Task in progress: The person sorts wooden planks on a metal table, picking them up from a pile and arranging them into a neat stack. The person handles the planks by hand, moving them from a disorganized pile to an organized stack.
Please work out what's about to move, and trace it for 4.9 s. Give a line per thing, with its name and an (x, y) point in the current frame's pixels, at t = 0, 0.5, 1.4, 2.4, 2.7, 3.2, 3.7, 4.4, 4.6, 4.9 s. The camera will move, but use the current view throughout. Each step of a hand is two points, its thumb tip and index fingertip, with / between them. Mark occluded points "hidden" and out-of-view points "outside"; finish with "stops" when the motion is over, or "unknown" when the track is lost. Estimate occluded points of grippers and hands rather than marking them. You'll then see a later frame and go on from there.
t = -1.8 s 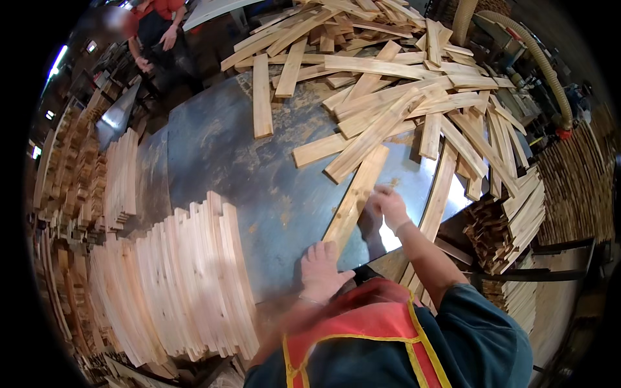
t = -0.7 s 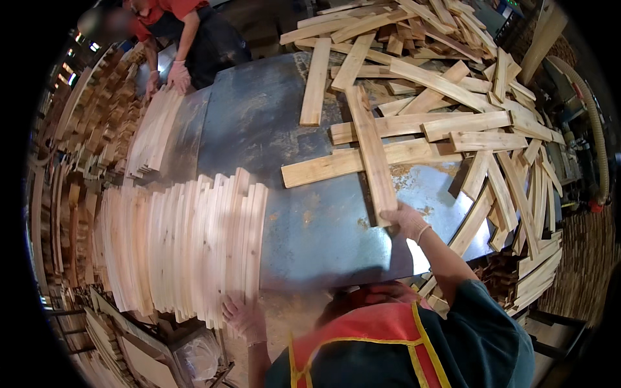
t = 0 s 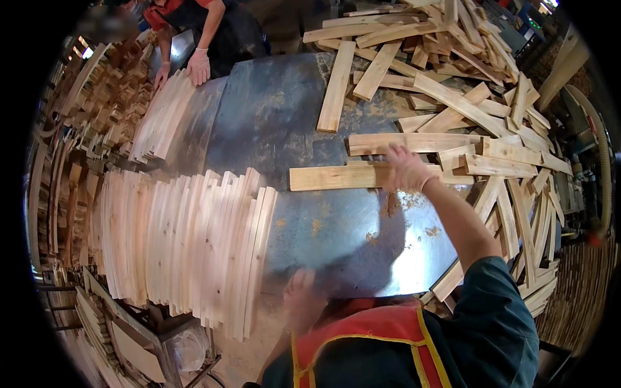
light wooden plank: (359, 177) (329, 210) (273, 244) (268, 252) hidden hidden hidden hidden hidden hidden
light wooden plank: hidden (392, 170) (401, 170) (342, 205) (284, 242) hidden hidden hidden hidden hidden
light wooden plank: hidden hidden hidden (390, 135) (337, 236) hidden hidden hidden hidden hidden
bundle of wooden planks: hidden hidden hidden hidden (245, 261) (267, 258) (303, 243) (311, 205) (274, 245) (267, 255)
left hand: (325, 293)/(312, 269) (333, 241)/(335, 230) (273, 293)/(254, 273) (333, 284)/(319, 260) (276, 306)/(260, 296) (248, 322)/(256, 317) (276, 245)/(256, 244) (244, 233)/(202, 202) (242, 268)/(234, 244) (223, 287)/(213, 270)
right hand: (388, 172)/(391, 138) (385, 188)/(386, 156) (334, 218)/(323, 197) (415, 193)/(416, 172) (340, 252)/(343, 240) (308, 232)/(317, 213) (320, 208)/(328, 197) (349, 216)/(355, 188) (317, 274)/(323, 253) (314, 273)/(317, 251)

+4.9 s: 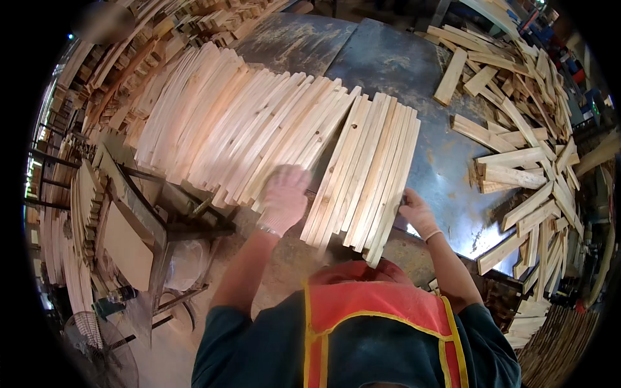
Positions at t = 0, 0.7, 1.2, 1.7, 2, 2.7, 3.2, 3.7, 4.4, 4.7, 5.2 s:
bundle of wooden planks: (364, 175) (334, 152) (366, 142) (371, 70) (337, 49) (309, 31) stops
light wooden plank: hidden hidden (455, 78) (455, 78) (455, 78) (415, 84) (376, 109) (348, 134) (267, 125) (262, 133) hidden
light wooden plank: hidden hidden hidden hidden hidden (496, 162) (471, 172) (363, 132) (348, 91) (342, 103) (318, 101)
bunch of wooden planks: hidden hidden hidden hidden hidden hidden (436, 166) (436, 166) (436, 166) (375, 144) (329, 143)
left hand: (298, 192)/(296, 170) (223, 193)/(230, 193) (302, 179)/(292, 182) (322, 75)/(304, 68) (276, 41)/(275, 43) (349, 108)/(348, 85) (364, 140)/(358, 124) (330, 174)/(334, 158) (258, 163)/(249, 133) (334, 162)/(322, 131) (304, 157)/(299, 131)
right hand: (399, 208)/(404, 191) (399, 187)/(396, 175) (430, 170)/(431, 162) (429, 90)/(432, 91) (366, 51)/(376, 57) (408, 111)/(425, 110) (463, 168)/(473, 167) (352, 140)/(365, 140) (328, 116)/(341, 111) (376, 156)/(399, 142) (414, 105)/(418, 88)

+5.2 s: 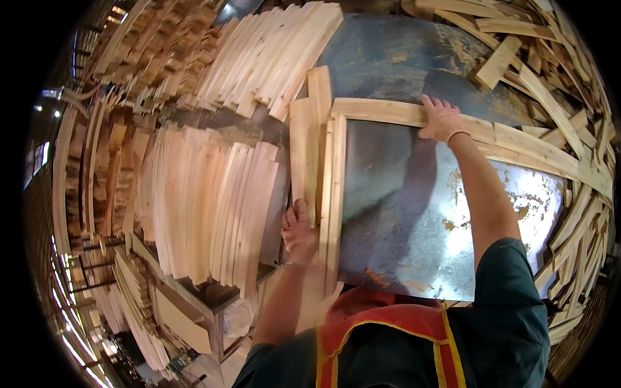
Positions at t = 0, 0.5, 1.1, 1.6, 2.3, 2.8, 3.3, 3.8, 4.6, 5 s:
light wooden plank: (303, 170) (306, 198) hidden hidden hidden hidden hidden hidden hidden hidden
light wooden plank: (320, 121) (320, 121) (319, 147) (302, 211) (271, 206) hidden hidden hidden hidden hidden
bunch of wooden planks: (333, 204) (362, 213) (379, 211) (348, 220) (347, 213) (332, 197) (326, 207) (324, 217) (331, 221) (317, 218)
light wooden plank: hidden hidden hidden hidden hidden hidden (488, 183) (424, 189) hidden hidden
left hand: (311, 229)/(296, 202) (333, 265)/(317, 234) (328, 213)/(309, 190) (315, 287)/(323, 265) (264, 272)/(244, 256) (335, 260)/(308, 231) (328, 254)/(299, 225) (296, 250)/(278, 231) (294, 286)/(289, 285) (271, 288)/(265, 288)
right hand: (421, 132)/(421, 103) (359, 228)/(362, 219) (381, 228)/(391, 211) (341, 232)/(348, 216) (272, 248)/(270, 235) (344, 250)/(349, 228) (505, 186)/(504, 159) (459, 201)/(460, 174) (331, 250)/(338, 240) (303, 250)/(310, 252)

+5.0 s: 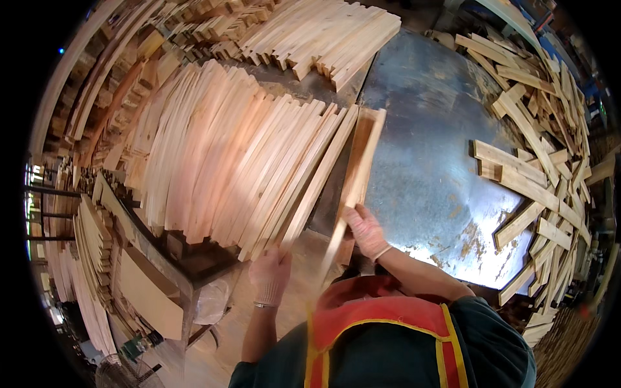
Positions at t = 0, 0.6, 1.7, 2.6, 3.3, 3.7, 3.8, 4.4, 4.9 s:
light wooden plank: hidden (349, 168) (366, 145) hidden hidden hidden hidden hidden hidden
light wooden plank: (539, 194) (510, 176) (512, 222) (527, 204) (467, 188) (393, 209) (392, 210) (347, 143) (576, 128)
light wooden plank: hidden hidden (508, 246) (522, 221) (489, 209) (441, 208) (436, 208) (369, 173) hidden
light wooden plank: hidden hidden hidden (440, 254) (394, 207) (394, 207) (394, 207) (314, 165) hidden
left hand: (286, 255)/(277, 254) (352, 235)/(327, 205) (353, 223)/(343, 197) (478, 225)/(479, 189) (433, 257)/(427, 232) (389, 253)/(394, 238) (390, 252)/(394, 236) (335, 229)/(331, 210) (440, 233)/(440, 198)
right hand: (343, 210)/(342, 217) (445, 179)/(451, 153) (406, 197)/(414, 176) (499, 231)/(510, 226) (460, 226)/(453, 209) (429, 217)/(427, 205) (426, 222)/(429, 208) (350, 232)/(341, 207) (539, 162)/(531, 147)

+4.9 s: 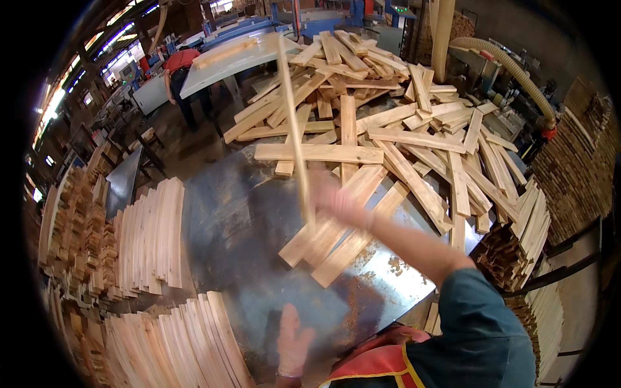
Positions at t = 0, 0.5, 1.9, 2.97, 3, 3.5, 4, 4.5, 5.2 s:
light wooden plank: (330, 213) (346, 206) (247, 355) hidden hidden hidden hidden hidden hidden
light wooden plank: hidden hidden hidden (337, 157) (337, 157) (297, 277) (251, 334) hidden hidden
light wooden plank: hidden hidden hidden (434, 216) (434, 218) (413, 200) (344, 283) (380, 251) (358, 225)
left hand: (312, 330)/(289, 307) (319, 264)/(296, 239) (294, 376)/(262, 368) (332, 216)/(306, 190) (332, 217)/(307, 193) (307, 320)/(310, 313) (268, 374)/(248, 365) (259, 281)/(236, 262) (273, 266)/(266, 255)
right hand: (317, 200)/(309, 188) (410, 205)/(422, 181) (274, 344)/(266, 333) (433, 236)/(424, 203) (434, 237)/(425, 205) (402, 199)/(401, 180) (338, 273)/(333, 277) (381, 262)/(383, 251) (365, 222)/(345, 233)

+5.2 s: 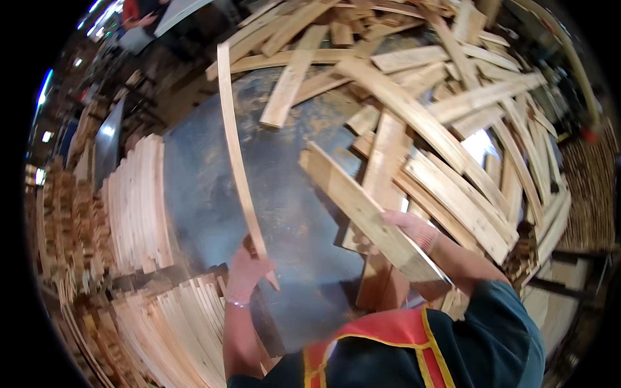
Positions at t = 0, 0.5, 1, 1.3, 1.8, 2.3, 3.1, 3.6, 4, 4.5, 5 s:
wooden plank with dark knot: (239, 170) (358, 300) (549, 264) (546, 277) (543, 254) hidden hidden hidden hidden hidden hidden
light wooden plank: (374, 215) (386, 300) (555, 264) (546, 283) (544, 256) hidden hidden hidden hidden hidden hidden
light wooden plank: hidden hidden hidden hidden hidden (400, 210) (252, 316) (250, 326) (250, 326) (250, 326) hidden
light wooden plank: hidden hidden hidden hidden hidden (287, 159) (287, 159) (282, 174) (318, 209) (289, 278) (254, 305)
light wooden plank: hidden hidden hidden hidden hidden hidden (439, 171) (435, 178) (403, 211) (277, 303) (245, 318)
left hand: (265, 252)/(256, 234) (293, 230)/(309, 219) (384, 192)/(362, 163) (385, 208)/(362, 185) (388, 210)/(364, 183) (405, 247)/(389, 221) (275, 362)/(258, 355) (314, 251)/(278, 236) (340, 277)/(335, 263) (312, 353)/(289, 345) (310, 344)/(278, 332)
right hand: (383, 216)/(355, 221) (383, 311)/(351, 290) (544, 294)/(542, 266) (543, 280)/(544, 278) (539, 254)/(539, 254) (543, 242)/(544, 237) (457, 221)/(469, 190) (457, 235)/(460, 196) (407, 246)/(405, 202) (290, 336)/(302, 310) (386, 185)/(400, 170)

